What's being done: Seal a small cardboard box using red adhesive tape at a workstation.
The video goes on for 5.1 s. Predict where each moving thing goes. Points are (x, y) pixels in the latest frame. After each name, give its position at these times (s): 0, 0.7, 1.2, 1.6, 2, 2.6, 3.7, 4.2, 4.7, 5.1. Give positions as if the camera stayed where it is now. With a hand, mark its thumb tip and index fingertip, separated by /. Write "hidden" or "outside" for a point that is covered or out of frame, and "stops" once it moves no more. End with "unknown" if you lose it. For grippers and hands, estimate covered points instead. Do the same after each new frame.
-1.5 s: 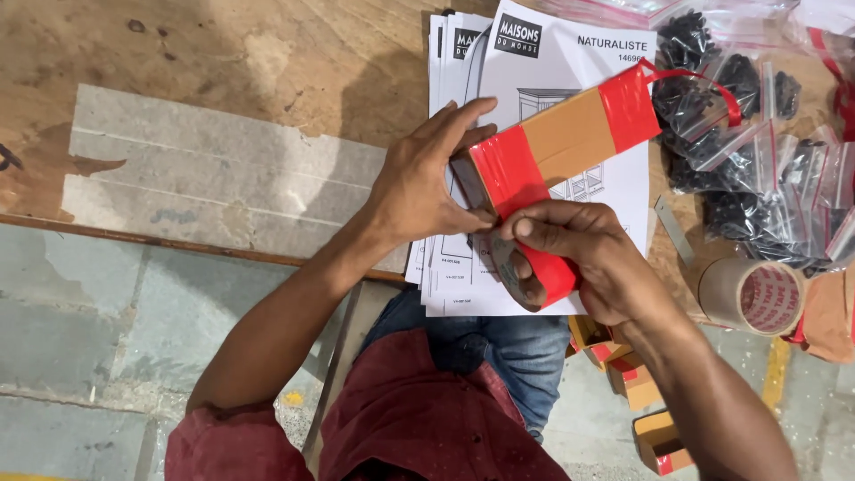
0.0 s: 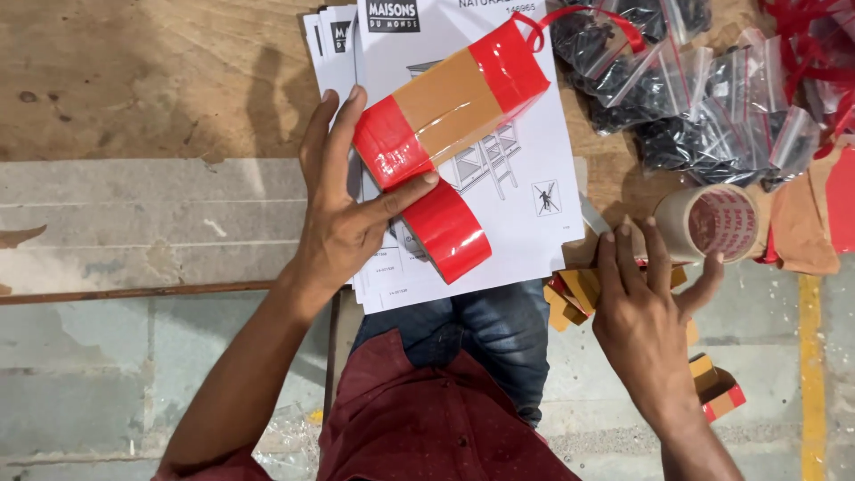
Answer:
red adhesive tape roll: (442, 231) (448, 236) (443, 232) (439, 229) (438, 227) (441, 228) (443, 228) (458, 240) (470, 248) (470, 262)
metal cutter blade: (596, 219) (527, 197) (449, 171) (424, 169) (426, 166) (429, 161) (601, 103) (594, 164) (581, 181) (581, 181)
left hand: (401, 183)/(438, 174) (399, 199)/(415, 203) (393, 202)/(399, 201) (399, 200)/(394, 205) (401, 203)/(395, 206) (402, 201)/(394, 208) (409, 207)/(387, 207) (413, 206)/(427, 229) (432, 229)/(454, 256) (477, 290)/(495, 313)
right hand: (624, 282)/(614, 239) (740, 278)/(728, 257) (516, 155)/(482, 143) (483, 159)/(453, 146) (445, 179)/(433, 147) (484, 161)/(450, 138) (625, 138)/(620, 122) (603, 214)/(601, 193) (547, 245)/(558, 191) (491, 265)/(484, 244)

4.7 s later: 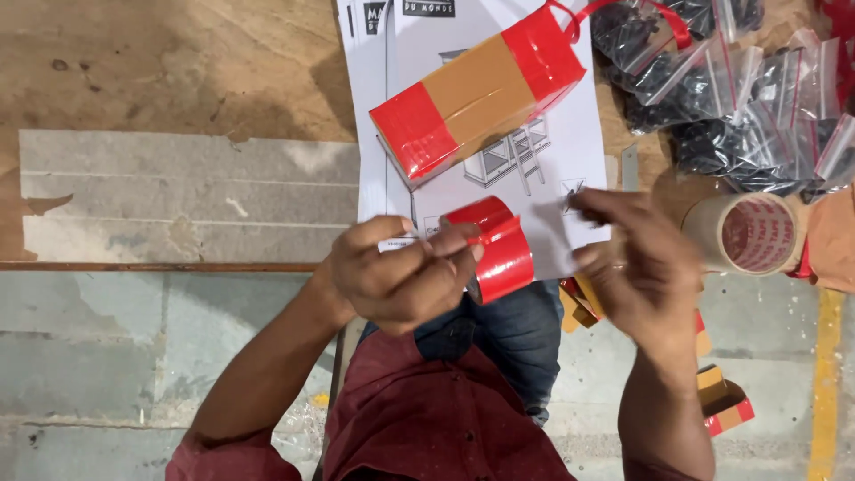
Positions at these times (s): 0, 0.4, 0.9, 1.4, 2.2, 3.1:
cardboard box with red taped ends and ribbon loop: (478, 96) (478, 96) (467, 100) (454, 94) (451, 108) outside
red adhesive tape roll: (490, 250) (488, 264) (516, 282) (536, 295) (562, 304) (602, 340)
left hand: (453, 229)/(474, 257) (496, 293)/(514, 319) (448, 157)/(414, 73) (436, 176)/(480, 165) (434, 184)/(389, 83) (549, 91)/outside
right hand: (570, 251)/(585, 196) (510, 268)/(505, 246) (537, 298)/(543, 271) (558, 315)/(569, 289) (580, 322)/(592, 298) (605, 360)/(614, 343)

